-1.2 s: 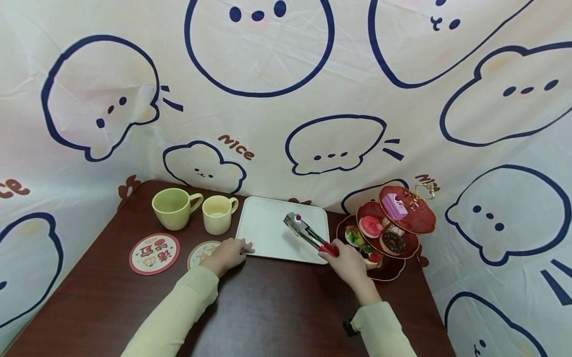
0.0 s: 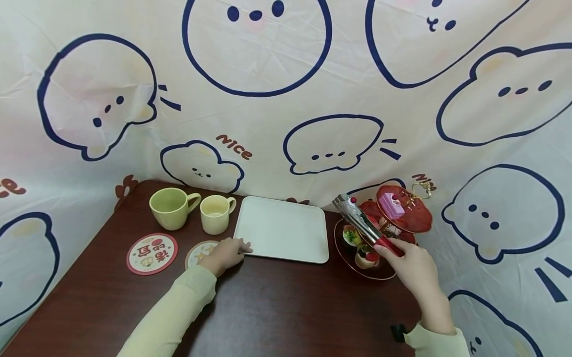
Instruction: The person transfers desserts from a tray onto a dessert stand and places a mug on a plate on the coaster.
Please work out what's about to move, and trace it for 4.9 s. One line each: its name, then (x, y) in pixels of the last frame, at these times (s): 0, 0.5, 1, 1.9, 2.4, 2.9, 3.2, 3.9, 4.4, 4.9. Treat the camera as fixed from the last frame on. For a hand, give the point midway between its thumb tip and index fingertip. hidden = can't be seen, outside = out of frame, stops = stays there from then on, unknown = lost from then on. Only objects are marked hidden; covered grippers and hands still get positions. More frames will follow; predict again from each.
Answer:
metal tongs with red handles: (367, 229) (408, 238) (436, 244) (446, 230) (438, 225) (435, 224) (437, 225) (445, 234) (439, 242) (413, 238)
chocolate cake slice with cherry: (347, 204) (386, 205) (412, 210) (428, 205) (418, 206) stops
right hand: (376, 243) (415, 253) (447, 262) (456, 252) (443, 245) (442, 242) (447, 245) (457, 254) (452, 258) (421, 254)

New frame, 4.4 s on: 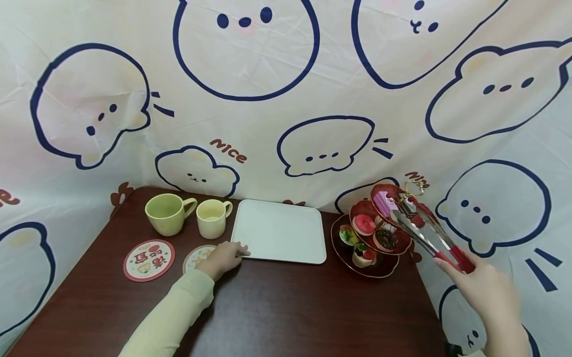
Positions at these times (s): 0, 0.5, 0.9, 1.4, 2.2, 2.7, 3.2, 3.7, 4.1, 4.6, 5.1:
metal tongs with red handles: (433, 238) (406, 234) (366, 235) (330, 233) (297, 237) (288, 236) (287, 234) (286, 234) (286, 234) (289, 236) (290, 236)
left hand: (239, 257) (239, 256) (238, 254) (235, 257) (234, 258) (233, 258) (233, 259) (234, 259) (235, 259) (228, 253) (199, 250)
right hand: (446, 253) (415, 250) (376, 248) (340, 244) (300, 243) (291, 242) (290, 241) (290, 240) (295, 241) (300, 245) (281, 247)

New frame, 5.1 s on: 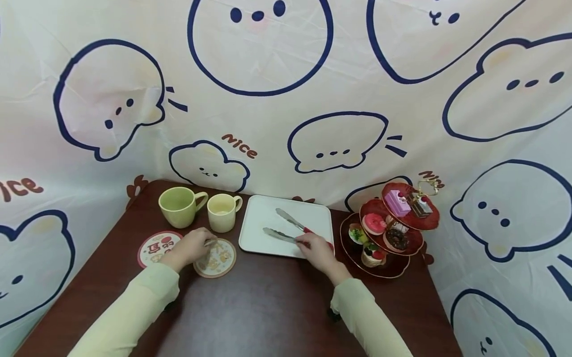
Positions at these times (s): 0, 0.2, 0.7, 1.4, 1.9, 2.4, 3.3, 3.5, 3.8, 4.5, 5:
orange-rimmed round coaster: (215, 258) (215, 258) (215, 256) (221, 262) (228, 269) (240, 275) (263, 281) (268, 281) (276, 283) (288, 289) (295, 291)
left hand: (209, 243) (201, 246) (198, 250) (202, 259) (207, 266) (220, 273) (243, 280) (249, 280) (257, 282) (267, 285) (273, 286)
right hand: (289, 243) (268, 256) (237, 268) (234, 272) (241, 278) (252, 284) (271, 281) (276, 278) (286, 278) (294, 281) (299, 281)

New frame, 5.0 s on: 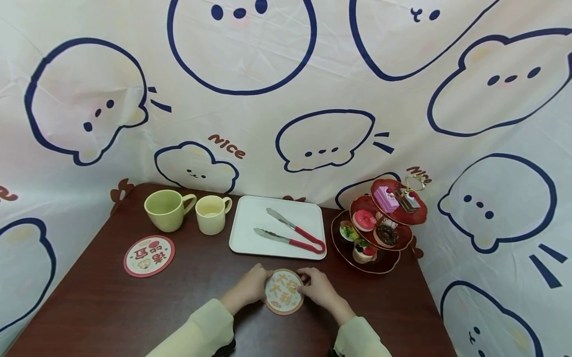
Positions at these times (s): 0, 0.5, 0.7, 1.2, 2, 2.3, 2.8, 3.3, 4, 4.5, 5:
orange-rimmed round coaster: (284, 292) (292, 295) (297, 294) (300, 294) (321, 294) (330, 294) (345, 296) (360, 299) (378, 302) (385, 301) (387, 301)
left hand: (265, 287) (273, 290) (277, 289) (272, 270) (221, 234) (204, 227) (194, 221) (200, 213) (203, 209) stops
right hand: (291, 280) (297, 282) (301, 282) (308, 283) (330, 286) (339, 288) (356, 290) (373, 297) (389, 300) (396, 296) (400, 296)

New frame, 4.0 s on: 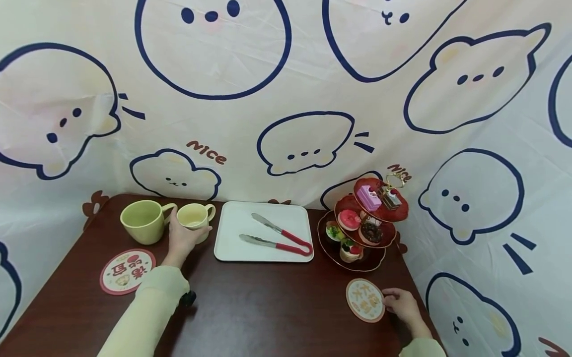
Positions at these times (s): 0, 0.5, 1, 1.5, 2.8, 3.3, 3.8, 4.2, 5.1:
small pale yellow mug: (193, 223) (193, 223) (193, 223) (192, 225) (192, 226) (203, 229) (218, 237) (235, 248) (262, 262)
left hand: (185, 217) (185, 216) (187, 217) (186, 219) (186, 219) (198, 222) (214, 229) (232, 243) (259, 258)
right hand: (377, 297) (383, 293) (387, 292) (383, 293) (361, 264) (342, 253) (323, 251) (309, 251) (287, 261)

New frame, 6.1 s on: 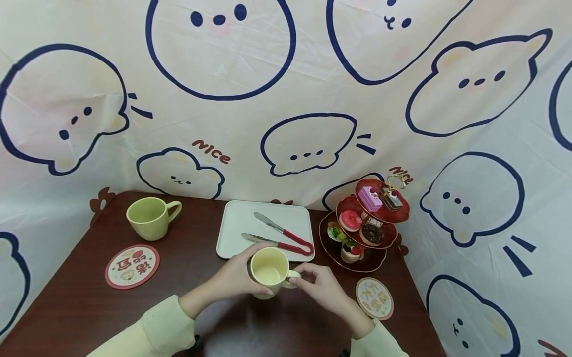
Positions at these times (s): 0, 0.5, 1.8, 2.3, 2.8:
small pale yellow mug: (269, 271) (268, 265) (323, 246) (340, 258) (358, 265)
left hand: (269, 269) (265, 260) (192, 233) (168, 233) (145, 233)
right hand: (284, 279) (284, 272) (337, 258) (354, 269) (371, 278)

